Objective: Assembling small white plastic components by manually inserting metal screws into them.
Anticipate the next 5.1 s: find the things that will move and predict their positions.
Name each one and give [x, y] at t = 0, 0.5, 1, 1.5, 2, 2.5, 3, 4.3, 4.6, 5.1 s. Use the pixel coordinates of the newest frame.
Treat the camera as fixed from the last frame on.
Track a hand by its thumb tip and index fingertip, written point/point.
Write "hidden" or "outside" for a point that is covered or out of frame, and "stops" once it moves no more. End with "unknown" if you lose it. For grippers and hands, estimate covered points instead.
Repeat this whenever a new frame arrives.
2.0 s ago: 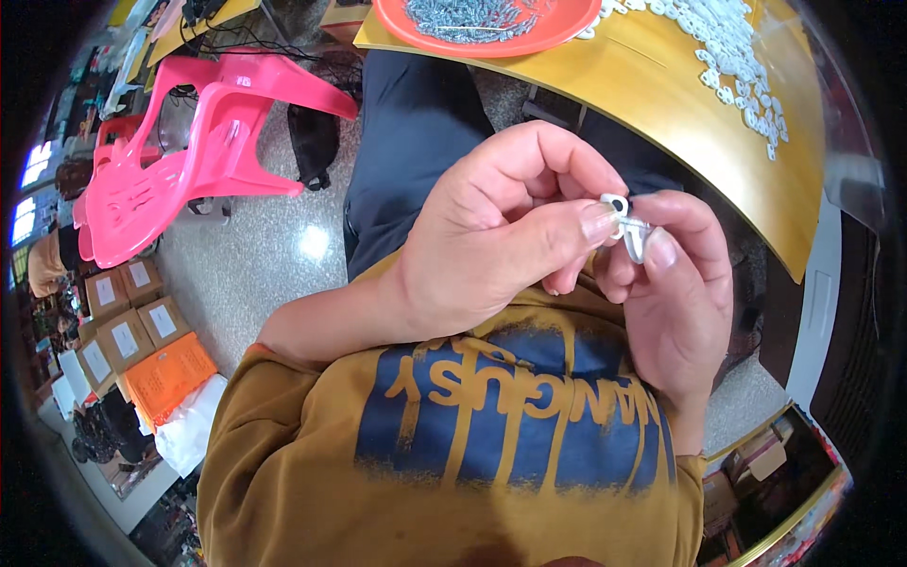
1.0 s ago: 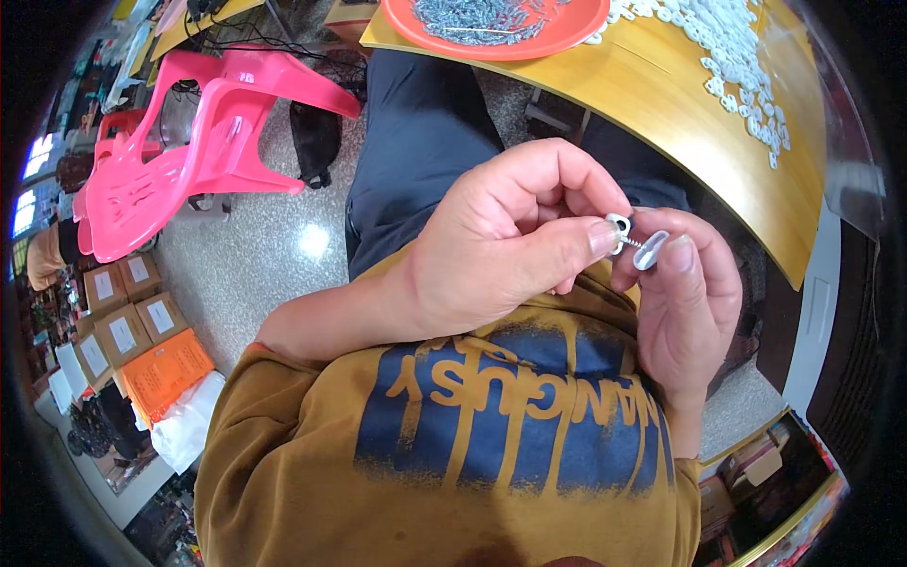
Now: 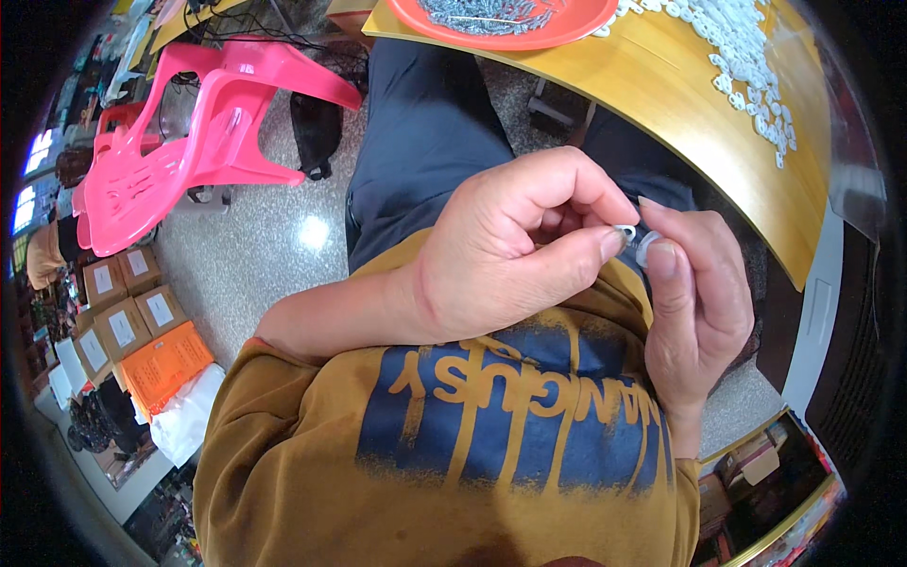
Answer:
white plastic cord-lock insert: [624, 237] [625, 232] [635, 233] [640, 235] [636, 235] [636, 248] [645, 254] [664, 261] [662, 238] [683, 236]
white oval plastic cord-lock shell: [648, 249] [649, 246] [656, 240] [657, 239] [656, 236] [652, 240] [659, 244] [670, 251] [665, 235] [688, 228]
left hand: [611, 243]/[625, 216] [612, 239]/[623, 211] [618, 246]/[633, 216] [618, 238]/[630, 210] [619, 238]/[621, 206] [617, 240]/[641, 201] [621, 258]/[645, 216] [629, 279]/[635, 237] [634, 259]/[637, 222] [656, 256]/[655, 211]
right hand: [650, 241]/[656, 210] [659, 240]/[648, 213] [669, 239]/[671, 203] [669, 248]/[669, 210] [646, 264]/[665, 207] [655, 264]/[658, 203] [627, 276]/[666, 195] [695, 307]/[663, 202] [701, 280]/[669, 190] [720, 288]/[685, 175]

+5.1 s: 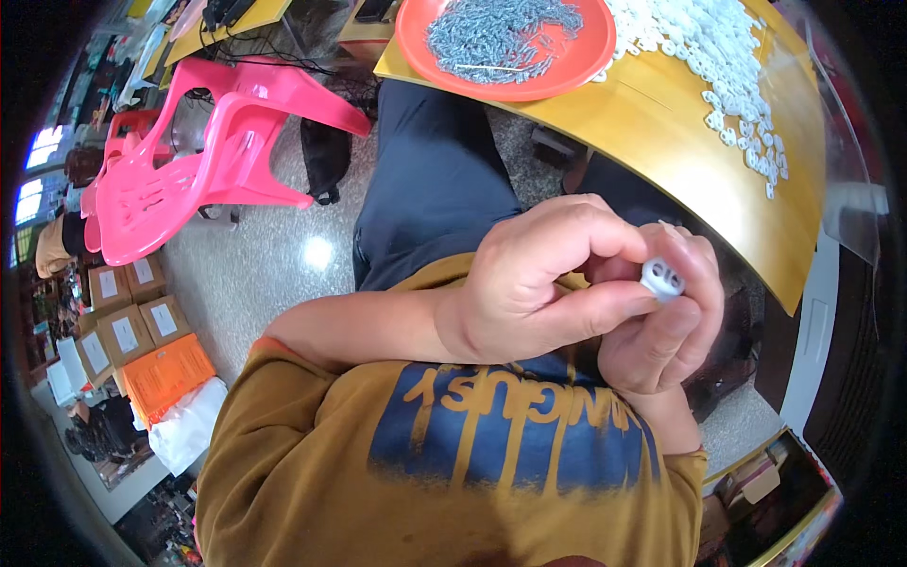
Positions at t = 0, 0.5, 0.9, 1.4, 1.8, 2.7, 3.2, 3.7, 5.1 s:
white plastic cord-lock insert: [658, 285] [647, 198] [651, 135] hidden hidden hidden hidden hidden hidden
white oval plastic cord-lock shell: [662, 278] [650, 196] [653, 135] hidden hidden hidden hidden hidden hidden
white plastic cord-lock insert: hidden hidden hidden hidden hidden hidden hidden [678, 108] [568, 190]
left hand: [635, 301]/[634, 261] [629, 218]/[633, 182] [637, 144]/[639, 119] unknown
right hand: [687, 332]/[662, 230] [670, 219]/[647, 163] [666, 174]/[658, 137] [724, 174]/[722, 157] [711, 176]/[714, 153] [705, 167]/[719, 138] [702, 169]/[718, 137] [704, 171]/[714, 148] [585, 44]/[590, 41]

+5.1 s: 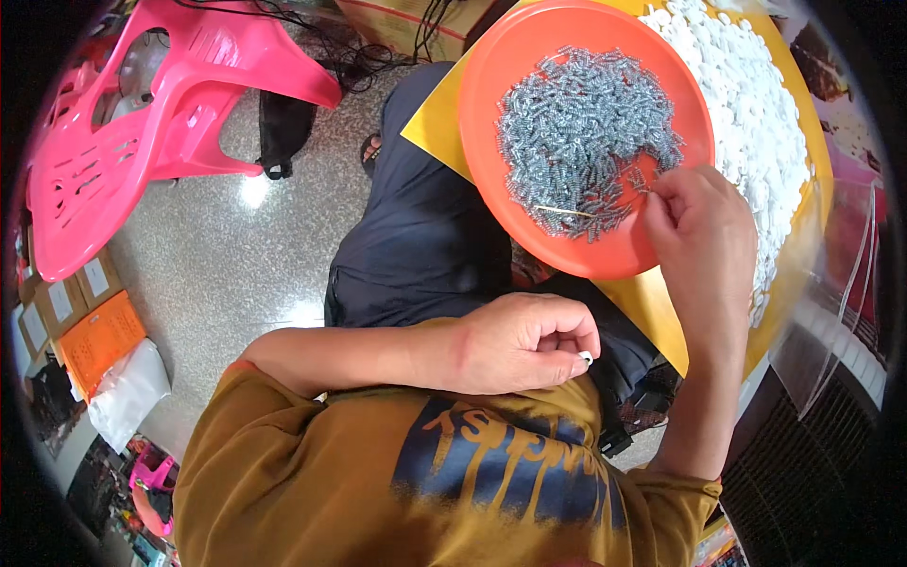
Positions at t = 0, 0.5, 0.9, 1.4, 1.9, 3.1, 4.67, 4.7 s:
white plastic cord-lock insert: [585, 359] [582, 356] [613, 273] hidden hidden [589, 485] [591, 473] [590, 472]
small metal spring: hidden hidden [662, 243] [655, 314] [650, 391] hidden [595, 471] [594, 471]
left hand: [580, 370]/[583, 361] [577, 367]/[583, 356] [603, 296]/[628, 270] [619, 323]/[640, 307] [626, 394]/[643, 388] [577, 487]/[601, 472] [576, 472]/[594, 466] [574, 472]/[595, 466]
right hand: [669, 198]/[674, 194] [669, 202]/[676, 203] [677, 236]/[678, 240] [666, 313]/[667, 305] [650, 395]/[653, 385] [600, 480]/[603, 477] [600, 472]/[604, 466] [599, 471]/[602, 466]

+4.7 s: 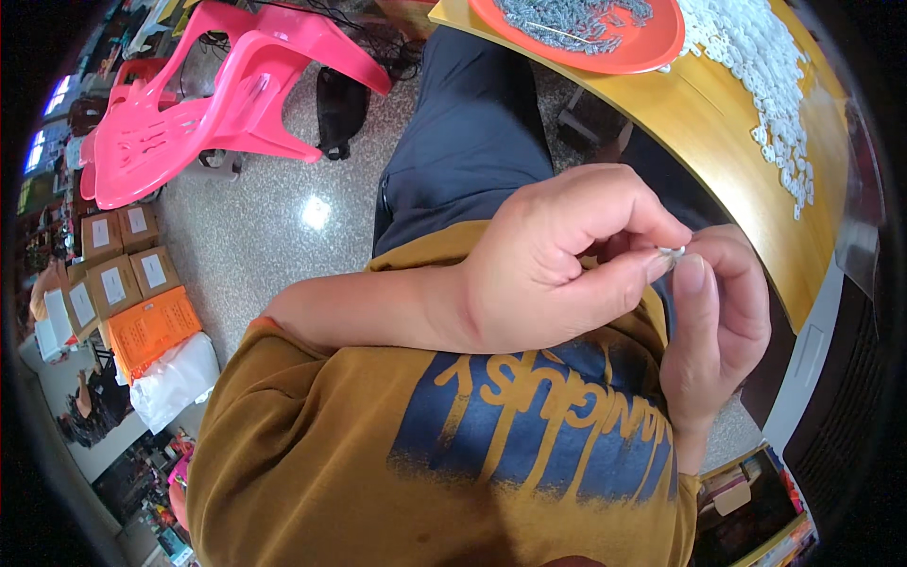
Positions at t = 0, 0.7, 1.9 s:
white plastic cord-lock insert: [670, 255] [679, 243] [691, 167]
small metal spring: [676, 259] [693, 251] [704, 176]
left hand: [649, 262]/[672, 237] [660, 256]/[681, 219] [682, 170]/[689, 157]
right hand: [683, 263]/[684, 258] [690, 261]/[692, 246] [766, 150]/[773, 142]

